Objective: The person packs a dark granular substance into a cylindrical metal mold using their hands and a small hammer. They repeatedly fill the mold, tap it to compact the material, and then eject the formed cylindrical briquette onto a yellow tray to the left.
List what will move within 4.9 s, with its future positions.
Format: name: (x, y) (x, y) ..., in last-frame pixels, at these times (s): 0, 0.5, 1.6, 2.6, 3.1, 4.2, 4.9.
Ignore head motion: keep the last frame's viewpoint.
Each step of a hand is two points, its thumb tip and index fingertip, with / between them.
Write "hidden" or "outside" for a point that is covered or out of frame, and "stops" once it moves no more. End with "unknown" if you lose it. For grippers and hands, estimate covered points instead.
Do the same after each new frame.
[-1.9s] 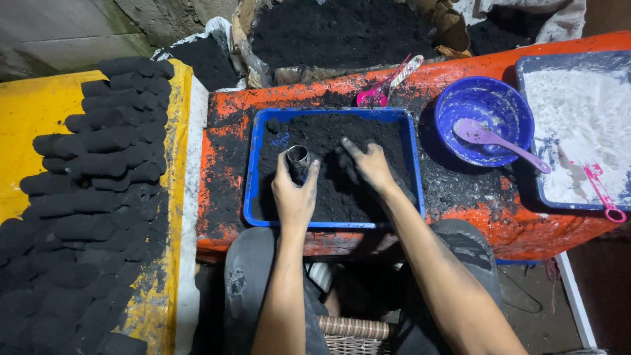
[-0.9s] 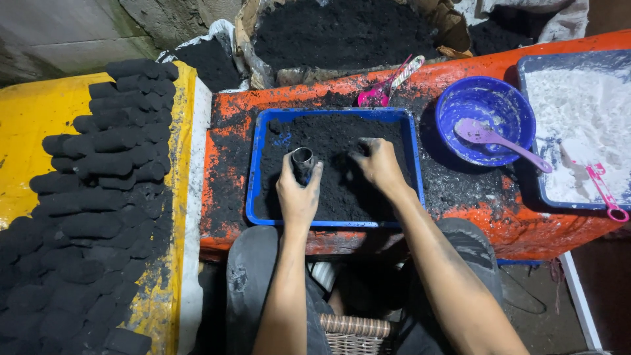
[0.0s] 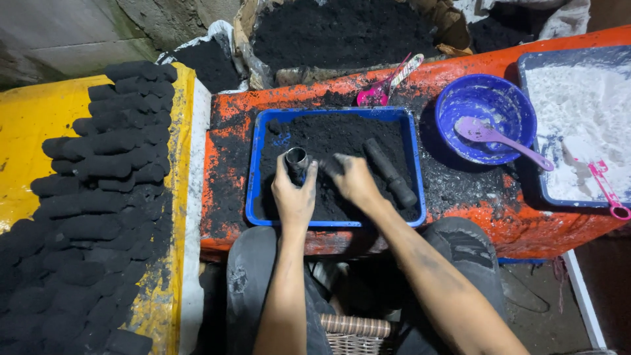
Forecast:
right hand: (330, 173)/(328, 155) (345, 144)/(346, 151) (341, 168)/(345, 146) (345, 157)/(350, 149) (349, 143)/(350, 145) (341, 147)/(347, 148) (348, 149)/(354, 143)

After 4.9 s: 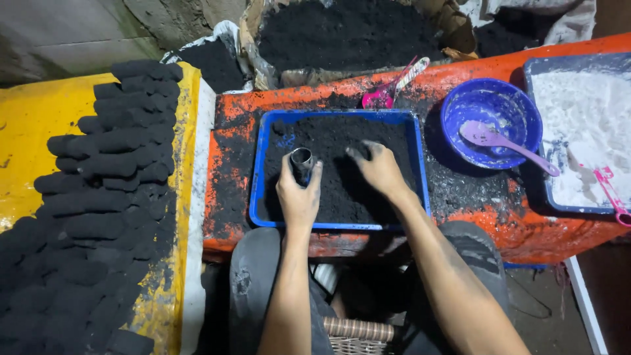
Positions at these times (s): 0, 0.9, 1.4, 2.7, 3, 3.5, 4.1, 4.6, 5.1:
cylindrical metal mold: (302, 166) (304, 165) (303, 164) (309, 167) (313, 180) (324, 199) (312, 188) (317, 182) (326, 179)
left hand: (318, 162)/(303, 154) (320, 163)/(304, 153) (318, 162)/(304, 153) (325, 166)/(307, 153) (327, 181)/(311, 163) (339, 201)/(324, 182) (328, 187)/(311, 172) (332, 181)/(316, 166) (338, 185)/(325, 171)
right hand: (354, 150)/(360, 145) (329, 187)/(327, 146) (336, 148)/(338, 150) (353, 205)/(342, 175) (350, 222)/(348, 185) (342, 225)/(347, 172) (337, 184)/(344, 164) (358, 147)/(363, 146) (380, 127)/(367, 144)

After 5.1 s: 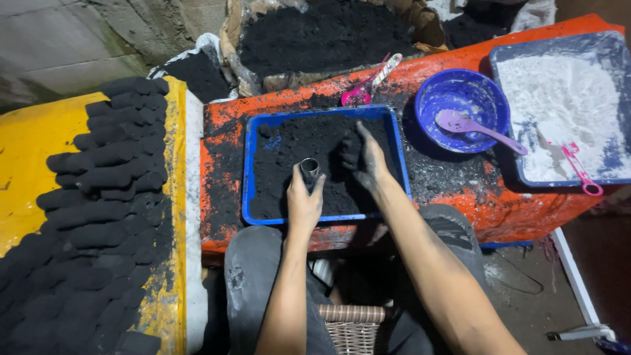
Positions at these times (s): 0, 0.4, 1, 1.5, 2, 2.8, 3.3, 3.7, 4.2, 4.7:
cylindrical metal mold: (310, 174) (314, 172) (313, 172) (293, 177) (299, 178) (307, 177) (308, 178) (304, 178) stops
left hand: (321, 178)/(308, 166) (325, 178)/(312, 165) (322, 185)/(307, 164) (311, 181)/(291, 171) (312, 182)/(294, 171) (319, 183)/(296, 169) (314, 191)/(299, 172) (316, 183)/(294, 170) stops
right hand: (355, 121)/(345, 138) (337, 112)/(332, 121) (328, 124)/(314, 141) (327, 210)/(319, 180) (330, 154)/(333, 154) (358, 122)/(353, 134) (301, 147)/(293, 144) (319, 176)/(322, 143) (329, 210)/(322, 181) (338, 140)/(329, 146)

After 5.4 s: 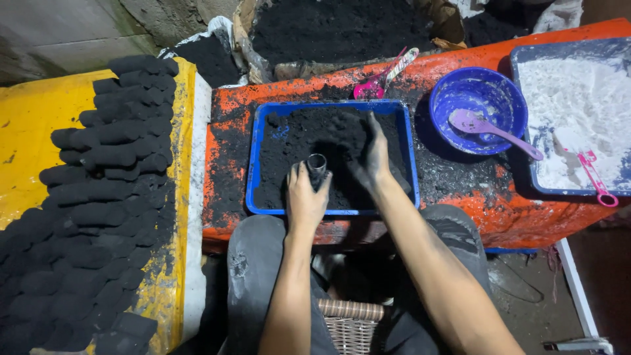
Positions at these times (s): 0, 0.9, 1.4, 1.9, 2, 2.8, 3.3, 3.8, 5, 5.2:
right hand: (365, 105)/(342, 112) (336, 205)/(330, 183) (354, 152)/(357, 151) (367, 117)/(358, 127) (363, 110)/(349, 118) (331, 137)/(332, 125) (329, 184)/(321, 165) (346, 130)/(355, 131) (368, 120)/(369, 135) (345, 113)/(362, 121)

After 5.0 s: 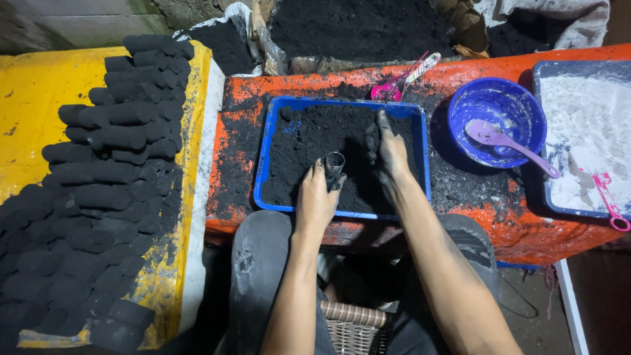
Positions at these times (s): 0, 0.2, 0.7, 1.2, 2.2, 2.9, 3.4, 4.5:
right hand: (389, 122)/(386, 137) (366, 112)/(380, 122) (357, 107)/(335, 119) (363, 135)/(383, 115) (361, 109)/(359, 113) (347, 108)/(326, 128) (332, 173)/(333, 169) (364, 122)/(359, 125)

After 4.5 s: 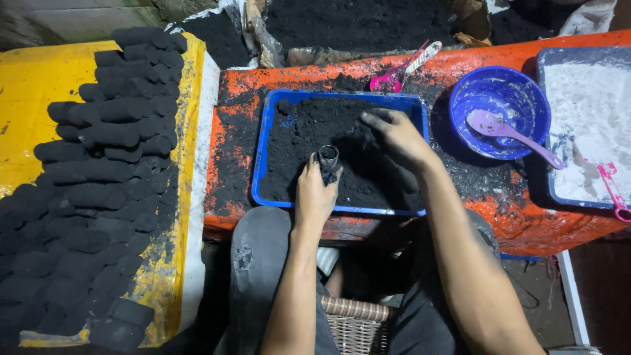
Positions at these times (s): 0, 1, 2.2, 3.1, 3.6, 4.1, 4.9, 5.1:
cylindrical metal mold: (328, 162) (327, 166) (328, 168) (329, 169) (330, 166) (327, 172) stops
dark cylindrical tamping rod: (402, 176) (402, 176) (402, 176) (402, 176) (402, 176) (341, 165) (324, 176) (313, 178)
left hand: (339, 171)/(322, 156) (330, 178)/(320, 158) (340, 173)/(321, 157) (336, 178)/(321, 154) (330, 180)/(320, 154) (333, 186)/(320, 158) (328, 194)/(317, 162) (330, 194)/(313, 162)
right hand: (362, 116)/(357, 119) (320, 167)/(325, 156) (401, 161)/(367, 132) (342, 138)/(334, 135) (345, 177)/(338, 151) (346, 184)/(339, 165) (343, 182)/(340, 166) (331, 181)/(334, 173)

